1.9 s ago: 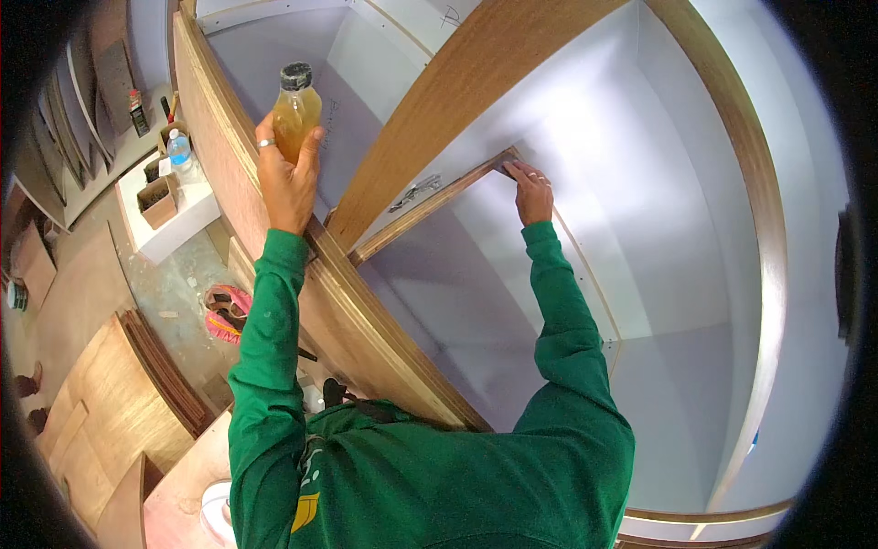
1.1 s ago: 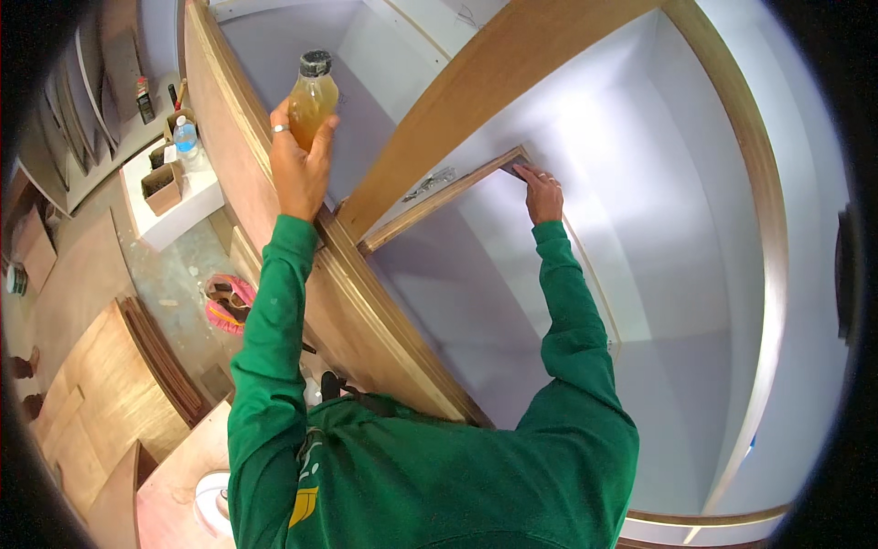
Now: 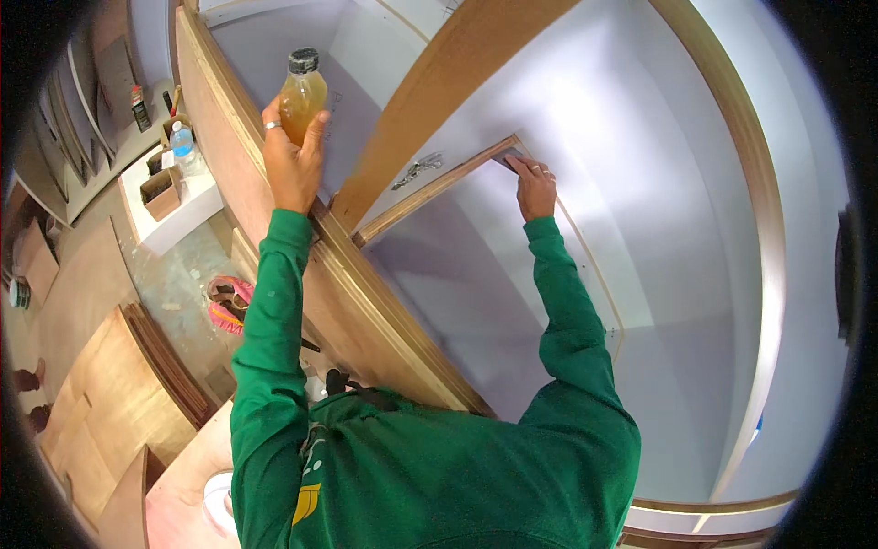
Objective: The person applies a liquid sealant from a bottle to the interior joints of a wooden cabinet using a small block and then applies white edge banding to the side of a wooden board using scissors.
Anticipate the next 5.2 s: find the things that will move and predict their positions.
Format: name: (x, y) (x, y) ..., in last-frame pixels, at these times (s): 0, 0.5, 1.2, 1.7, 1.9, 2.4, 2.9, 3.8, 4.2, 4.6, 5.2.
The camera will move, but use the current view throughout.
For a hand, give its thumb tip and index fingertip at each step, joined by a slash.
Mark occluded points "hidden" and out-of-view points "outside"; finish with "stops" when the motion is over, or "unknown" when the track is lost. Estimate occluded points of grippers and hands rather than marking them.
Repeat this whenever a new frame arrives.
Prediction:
plastic bottle of amber liquid: (302, 99) (302, 97) (286, 110) (360, 276) (365, 280) (383, 270) (379, 266) (369, 269) (367, 273) (368, 272) (363, 280)
flat grey metal scraper: (509, 161) (501, 166) (505, 243) (453, 281) (446, 290) (440, 299) (439, 300) (433, 304) (432, 299) (432, 297) (436, 289)
left hand: (326, 112)/(295, 94) (326, 112)/(295, 94) (314, 113)/(280, 86) (322, 294)/(373, 249) (324, 293)/(387, 253) (340, 271)/(412, 238) (342, 268)/(409, 235) (329, 280)/(399, 233) (327, 284)/(396, 237) (329, 283)/(399, 237) (328, 286)/(385, 246)
right hand: (525, 174)/(511, 158) (512, 182)/(499, 165) (520, 248)/(516, 242) (470, 280)/(457, 270) (462, 290)/(447, 279) (455, 298)/(439, 288) (454, 302)/(438, 285) (449, 306)/(435, 287) (449, 302)/(436, 283) (449, 301)/(436, 280) (453, 293)/(436, 274)

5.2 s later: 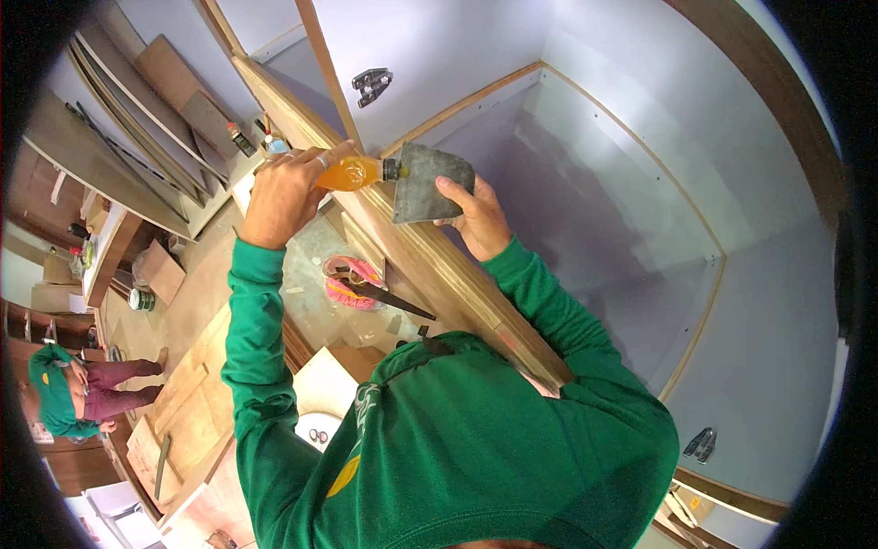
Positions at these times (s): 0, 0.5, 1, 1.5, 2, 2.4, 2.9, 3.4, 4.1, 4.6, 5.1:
plastic bottle of amber liquid: (348, 173) (279, 166) (294, 97) (315, 89) (320, 80) stops
flat grey metal scraper: (432, 183) (507, 122) (493, 108) (499, 109) (505, 103) (506, 104) (519, 94) (505, 100) (481, 106) (466, 117) (466, 117)
left hand: (327, 184)/(352, 142) (291, 172)/(268, 151) (306, 91)/(281, 88) (327, 86)/(305, 81) (337, 85)/(311, 81) stops
right hand: (444, 181)/(435, 172) (521, 124)/(514, 112) (509, 119)/(494, 108) (521, 117)/(500, 110) (526, 105)/(504, 102) (528, 105)/(507, 102) (539, 98)/(520, 93) (526, 104)/(508, 100) (507, 114)/(482, 107) (490, 122)/(468, 117) (491, 120)/(466, 117)

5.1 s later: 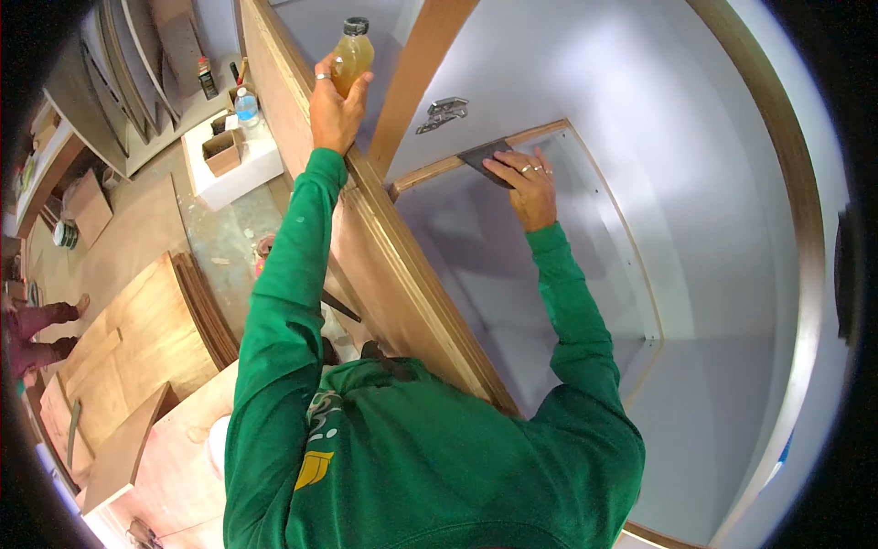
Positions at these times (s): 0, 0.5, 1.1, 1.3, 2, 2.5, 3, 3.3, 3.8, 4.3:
flat grey metal scraper: (490, 162) (470, 173) (474, 175) (466, 177) (454, 182) (440, 200) (438, 190) (434, 188) (437, 190) (508, 201)
right hand: (513, 174)/(491, 162) (490, 190)/(470, 177) (499, 186)/(473, 176) (491, 188)/(464, 177) (484, 193)/(454, 184) (467, 210)/(437, 199) (468, 200)/(436, 192) (463, 199)/(431, 189) (465, 204)/(432, 193) (520, 208)/(514, 193)

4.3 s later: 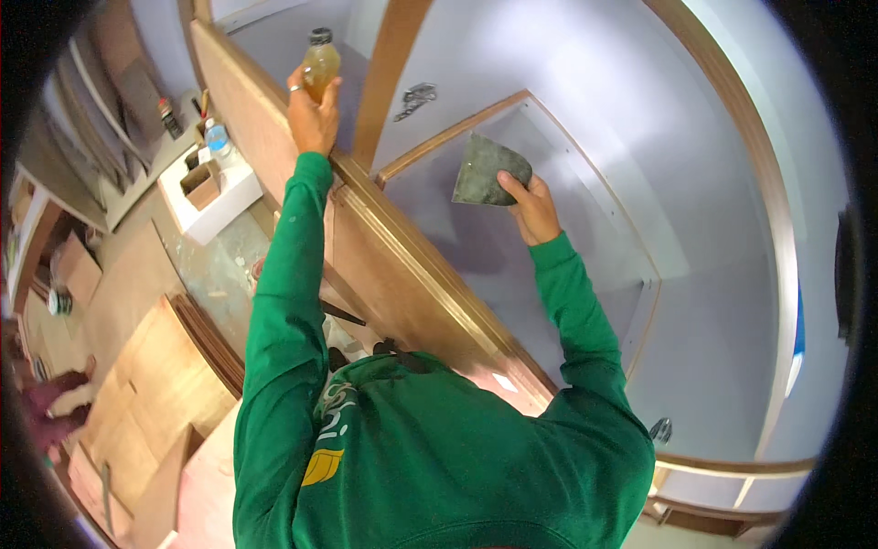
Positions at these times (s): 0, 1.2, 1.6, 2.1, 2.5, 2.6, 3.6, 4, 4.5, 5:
plastic bottle of amber liquid: (320, 67) (519, 220) (561, 239) (567, 242) (570, 247) (570, 246) (565, 248) (562, 251) (556, 253) (535, 263)
flat grey metal scraper: (490, 172) (574, 291) (570, 306) (567, 305) (569, 309) (571, 309) (570, 307) (568, 307) (567, 306) (581, 298)
left hand: (338, 79)/(308, 68) (488, 227)/(531, 195) (539, 226)/(587, 227) (548, 229)/(594, 232) (553, 231)/(597, 237) (551, 229)/(597, 236) (549, 232)/(592, 236) (548, 234)/(588, 237) (542, 236)/(581, 238) (510, 248)/(564, 242)
right hand: (502, 176)/(493, 164) (582, 309)/(582, 292) (578, 321)/(576, 303) (575, 322)/(573, 301) (578, 325)/(575, 305) (579, 324)/(575, 305) (577, 324)/(577, 305) (576, 323)/(576, 305) (574, 322)/(576, 306) (591, 320)/(588, 303)

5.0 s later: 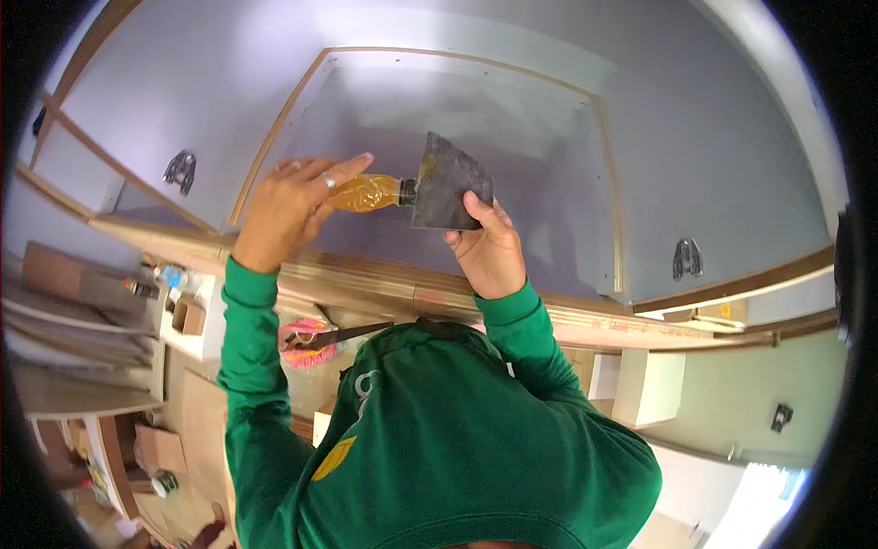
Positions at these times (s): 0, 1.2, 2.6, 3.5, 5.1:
plastic bottle of amber liquid: (361, 194) (141, 207) (148, 217) stops
left hand: (333, 200)/(366, 153) (149, 201)/(125, 209) (161, 199)/(132, 194) (163, 200)/(137, 198) (169, 206)/(144, 199)
right hand: (477, 197)/(468, 182) (572, 123)/(569, 100) (572, 120)/(570, 98) (568, 115)/(568, 96) (569, 105)/(569, 87)

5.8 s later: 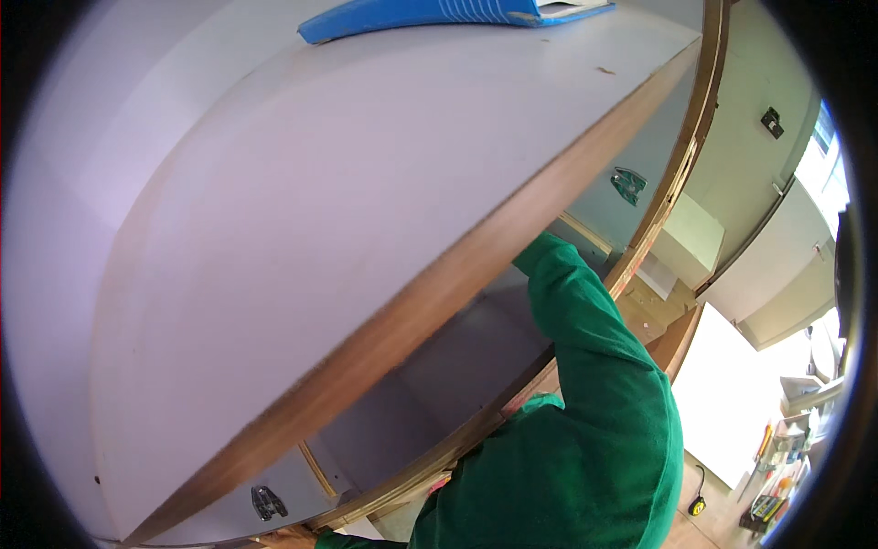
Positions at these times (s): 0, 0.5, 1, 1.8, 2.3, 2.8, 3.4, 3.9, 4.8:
plastic bottle of amber liquid: (269, 539) (265, 537) (271, 535) (266, 535) (255, 532) outside (427, 404) (474, 394) (458, 407)
flat grey metal scraper: hidden hidden hidden hidden (439, 196) (484, 284) (513, 347) (542, 347) (517, 358)
left hand: (258, 520)/(237, 527) (257, 517)/(237, 528) (264, 514)/(238, 525) (259, 515)/(234, 524) (251, 518)/(227, 526) outside (405, 435)/(416, 374) (444, 430)/(472, 355) (435, 435)/(453, 364)
right hand: (432, 170)/(417, 158) (444, 171)/(425, 155) (461, 184)/(437, 171) (466, 187)/(445, 172) (441, 193)/(434, 180) (497, 281)/(485, 264) (531, 332)/(510, 324) (556, 330)/(536, 326) (537, 340)/(508, 336)

